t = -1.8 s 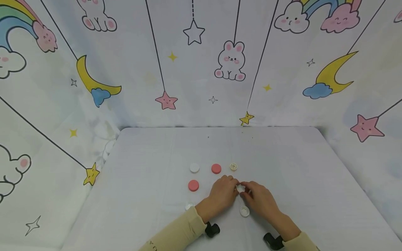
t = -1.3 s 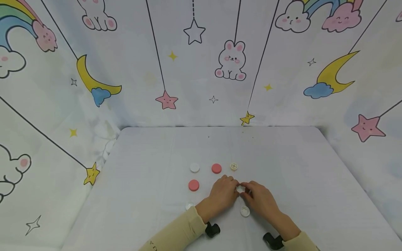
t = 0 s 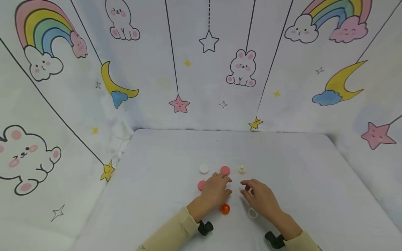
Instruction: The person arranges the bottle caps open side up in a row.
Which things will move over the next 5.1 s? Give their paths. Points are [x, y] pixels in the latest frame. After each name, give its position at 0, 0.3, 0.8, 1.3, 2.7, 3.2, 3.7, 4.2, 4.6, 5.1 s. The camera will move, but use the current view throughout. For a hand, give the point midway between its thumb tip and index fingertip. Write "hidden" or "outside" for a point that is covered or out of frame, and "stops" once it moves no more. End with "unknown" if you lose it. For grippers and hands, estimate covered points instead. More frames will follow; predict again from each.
left hand: [233, 187] [227, 188] [224, 189] [224, 189] [225, 190] [226, 188] [227, 186] [228, 185] stops
right hand: [243, 190] [238, 190] [235, 190] [234, 191] [230, 192] [230, 190] [231, 188] [232, 187] [230, 184] [231, 183]

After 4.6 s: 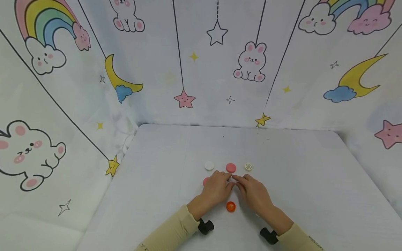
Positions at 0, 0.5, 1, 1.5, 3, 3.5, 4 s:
left hand: [234, 181] [235, 181] [233, 178] [234, 180] [232, 187] stops

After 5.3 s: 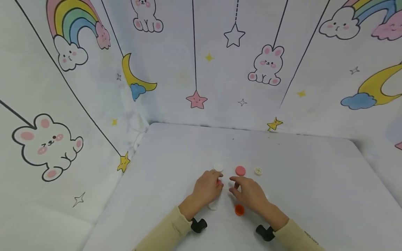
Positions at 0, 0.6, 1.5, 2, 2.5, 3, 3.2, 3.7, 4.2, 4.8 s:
right hand: [231, 187] [226, 188] [224, 189] [224, 187] [224, 187] [224, 186] [225, 186] [225, 184] stops

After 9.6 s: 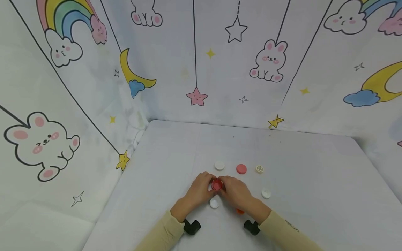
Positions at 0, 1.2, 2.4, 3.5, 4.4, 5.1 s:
left hand: [218, 186] [217, 169] [218, 169] [219, 166] [218, 161] [220, 165]
right hand: [219, 186] [225, 172] [223, 169] [223, 166] stops

